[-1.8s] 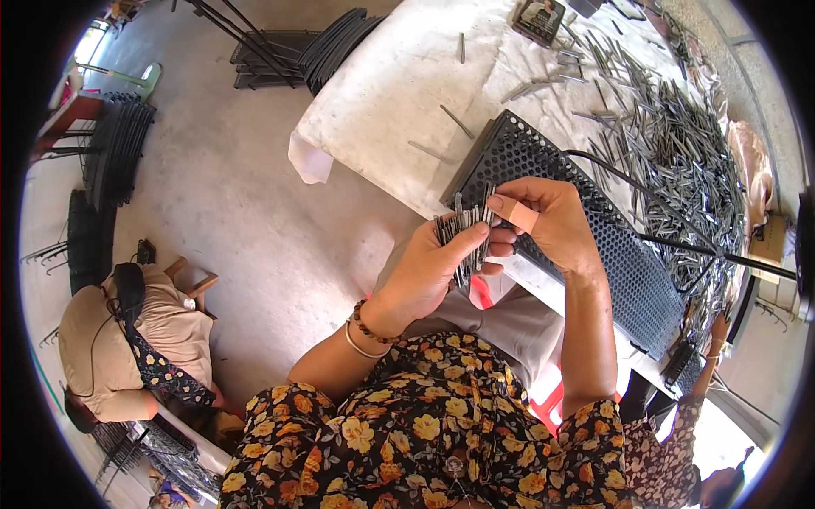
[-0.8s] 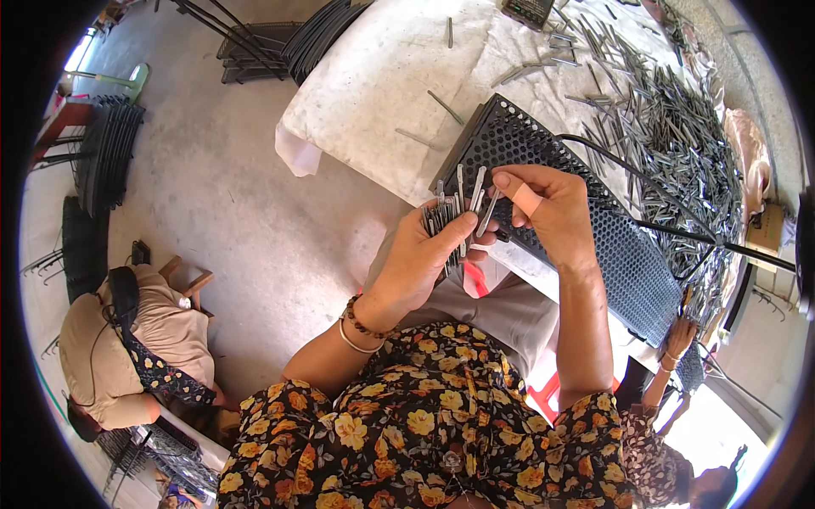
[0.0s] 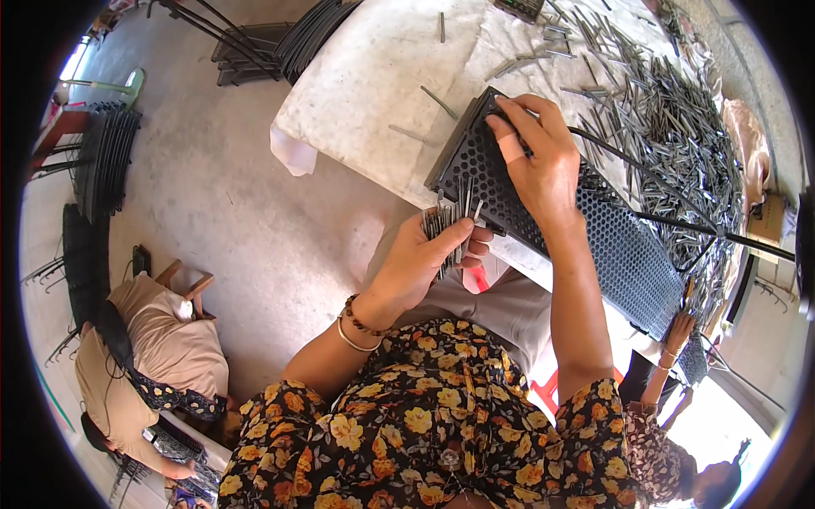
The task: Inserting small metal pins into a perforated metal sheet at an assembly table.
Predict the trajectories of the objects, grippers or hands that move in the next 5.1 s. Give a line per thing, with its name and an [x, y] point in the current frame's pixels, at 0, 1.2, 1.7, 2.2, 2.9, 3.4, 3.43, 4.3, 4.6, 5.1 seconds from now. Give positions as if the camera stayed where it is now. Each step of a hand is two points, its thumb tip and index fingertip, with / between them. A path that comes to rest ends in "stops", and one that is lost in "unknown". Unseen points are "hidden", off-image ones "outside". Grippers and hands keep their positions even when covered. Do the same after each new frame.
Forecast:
bundle of small metal pins: [447, 229] [447, 226] [442, 223] [446, 231] [452, 228] [459, 244] [459, 244] [459, 238] [460, 236] [453, 238]
small metal pin: hidden [488, 199] [489, 219] [513, 162] hidden hidden hidden hidden hidden hidden
small metal pin: hidden hidden hidden hidden hidden hidden hidden [490, 207] [489, 204] [527, 143]
left hand: [468, 220]/[479, 222] [467, 209]/[478, 203] [464, 211]/[471, 206] [467, 217]/[475, 212] [476, 218]/[485, 213] [482, 234]/[490, 233] [482, 235]/[490, 233] [480, 234]/[489, 228] [480, 231]/[489, 225] [477, 228]/[485, 224]
right hand: [499, 122]/[506, 110] [502, 168]/[498, 160] [500, 187]/[494, 176] [541, 137]/[537, 123] [499, 189]/[498, 175] [526, 114]/[534, 106] [526, 114]/[534, 106] [524, 114]/[532, 107] [504, 123]/[512, 112] [555, 130]/[555, 123]

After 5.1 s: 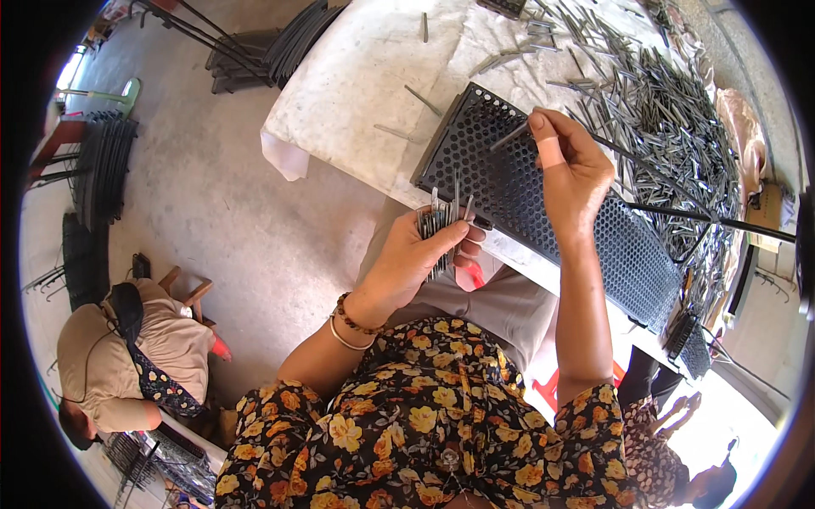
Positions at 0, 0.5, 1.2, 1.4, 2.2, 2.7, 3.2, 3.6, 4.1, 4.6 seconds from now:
bundle of small metal pins: [439, 234] [435, 230] [439, 229] [438, 232] [447, 241] [451, 241] [444, 236] [465, 241] [323, 129] [329, 106]
black perforated metal sheet with hanger: [559, 207] [559, 207] [559, 207] [559, 207] [559, 207] [559, 207] [559, 207] [559, 207] [559, 207] [564, 225]
left hand: [462, 223]/[471, 219] [454, 218]/[465, 225] [462, 219]/[469, 218] [464, 223]/[470, 219] [470, 230]/[480, 223] [476, 233]/[486, 227] [459, 227]/[464, 215] [477, 224]/[485, 213] [320, 110]/[332, 106] [347, 105]/[346, 101]
right hand: [536, 122]/[536, 115] [526, 113]/[532, 108] [529, 127]/[533, 116] [528, 119]/[534, 110] [548, 122]/[551, 116] [521, 153]/[530, 142] [567, 260]/[589, 233] [563, 288]/[571, 275] [655, 348]/[656, 344] [656, 313]/[645, 307]

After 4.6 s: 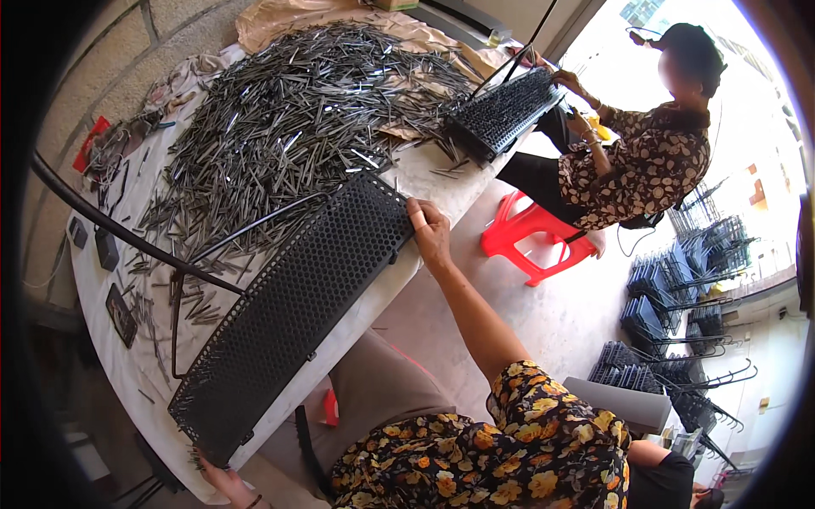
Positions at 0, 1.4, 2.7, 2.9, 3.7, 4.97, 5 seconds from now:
bundle of small metal pins: [199, 458] [235, 444] [263, 442] stops
black perforated metal sheet with hanger: [299, 309] [261, 344] stops
left hand: [197, 450]/[199, 443] [226, 434]/[227, 421] [258, 431]/[269, 421] [254, 430]/[267, 416] [251, 430]/[259, 416] stops
right hand: [409, 201]/[406, 210] [228, 395]/[202, 363] [192, 377]/[186, 370] [193, 378]/[186, 374] [212, 408]/[214, 400] [236, 411]/[223, 397] [237, 411]/[222, 395]

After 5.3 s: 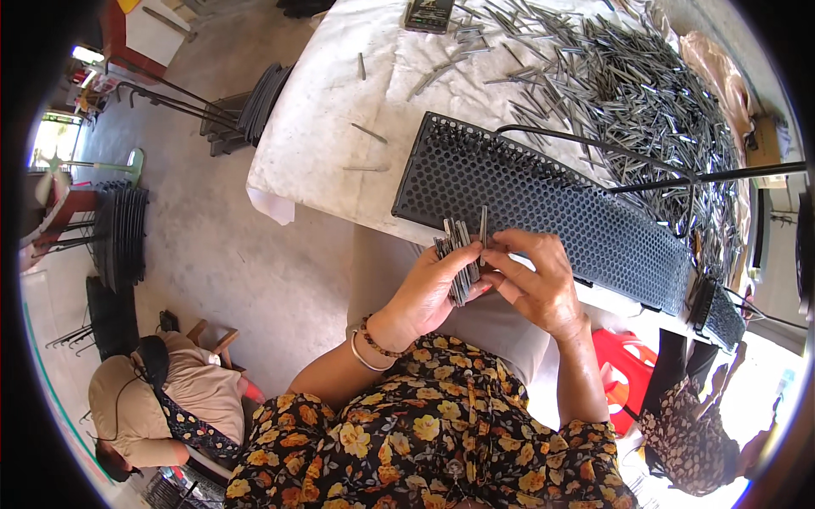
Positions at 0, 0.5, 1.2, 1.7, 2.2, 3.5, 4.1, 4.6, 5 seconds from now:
bundle of small metal pins: [457, 258] [458, 264] [482, 267] [480, 264] [489, 268] stops
left hand: [473, 241]/[485, 244] [472, 248]/[482, 248] [503, 256]/[516, 258] [499, 256]/[511, 261] [509, 256]/[524, 259] [512, 259]/[521, 262] stops
right hand: [496, 281]/[492, 255] [500, 287]/[493, 261] [524, 156]/[531, 144] [508, 167]/[511, 152] [535, 161]/[535, 153] [545, 166]/[550, 157] [519, 182]/[525, 175] [542, 197]/[541, 187] [523, 165]/[529, 157]

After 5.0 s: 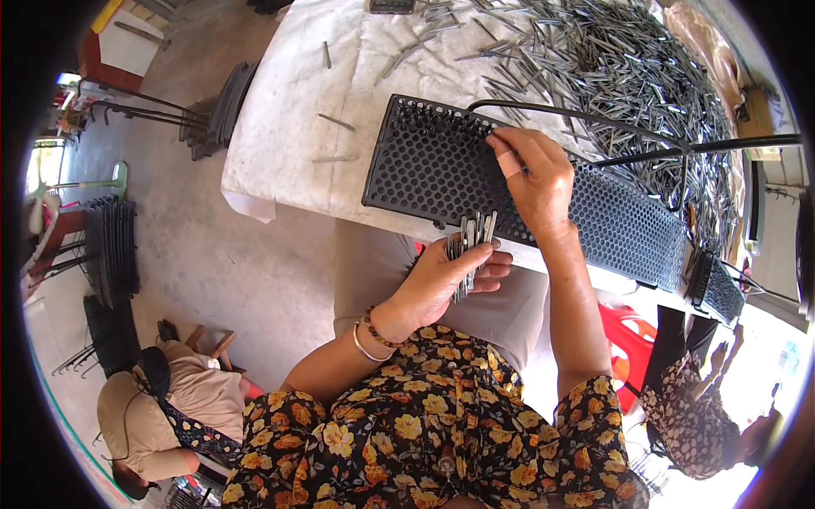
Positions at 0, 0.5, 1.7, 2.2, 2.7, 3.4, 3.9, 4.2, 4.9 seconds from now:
right hand: [499, 142]/[504, 134] [504, 207]/[502, 201] [541, 163]/[539, 155] [516, 160]/[525, 150] [552, 158]/[553, 147] [529, 157]/[535, 143] [506, 221]/[505, 213] [526, 206]/[523, 198] [542, 152]/[552, 141]

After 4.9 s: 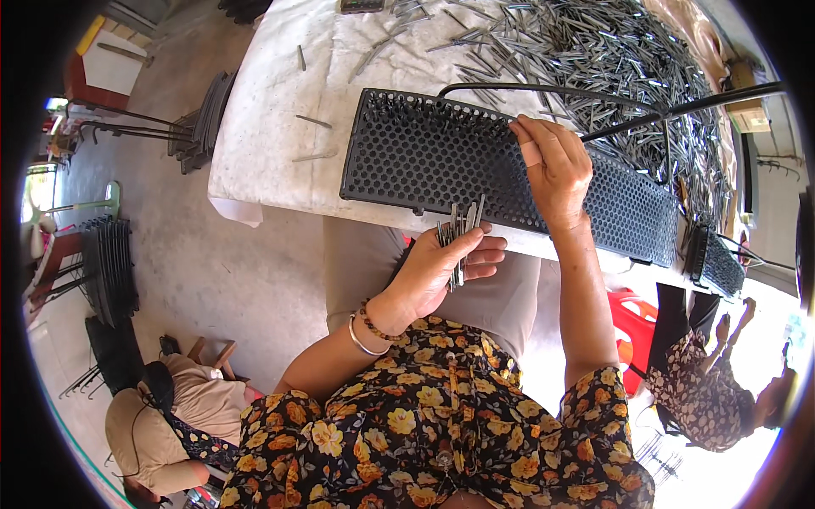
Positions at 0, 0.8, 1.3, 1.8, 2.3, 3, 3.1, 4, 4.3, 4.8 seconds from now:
bundle of small metal pins: [457, 242] [456, 244] [464, 243] [464, 241] [464, 238] [472, 245] stops
small metal pin: [480, 211] [481, 212] [518, 180] hidden hidden hidden hidden hidden hidden hidden
small metal pin: hidden hidden hidden hidden [485, 216] [532, 142] hidden hidden hidden hidden
left hand: [479, 229]/[490, 229] [477, 231]/[490, 230] [488, 228]/[501, 229] [483, 227]/[496, 231] [486, 230]/[500, 227] [494, 235]/[506, 237] [492, 233]/[504, 235] [496, 230]/[509, 227] [503, 232]/[514, 233] [495, 231]/[510, 234]
right hand: [517, 131]/[525, 119] [504, 141]/[511, 124] [537, 163]/[534, 157] [525, 135]/[532, 126] [493, 200]/[492, 198] [551, 136]/[555, 128] [546, 135]/[552, 128] [504, 212]/[503, 204] [573, 150]/[576, 145] [540, 153]/[544, 145]

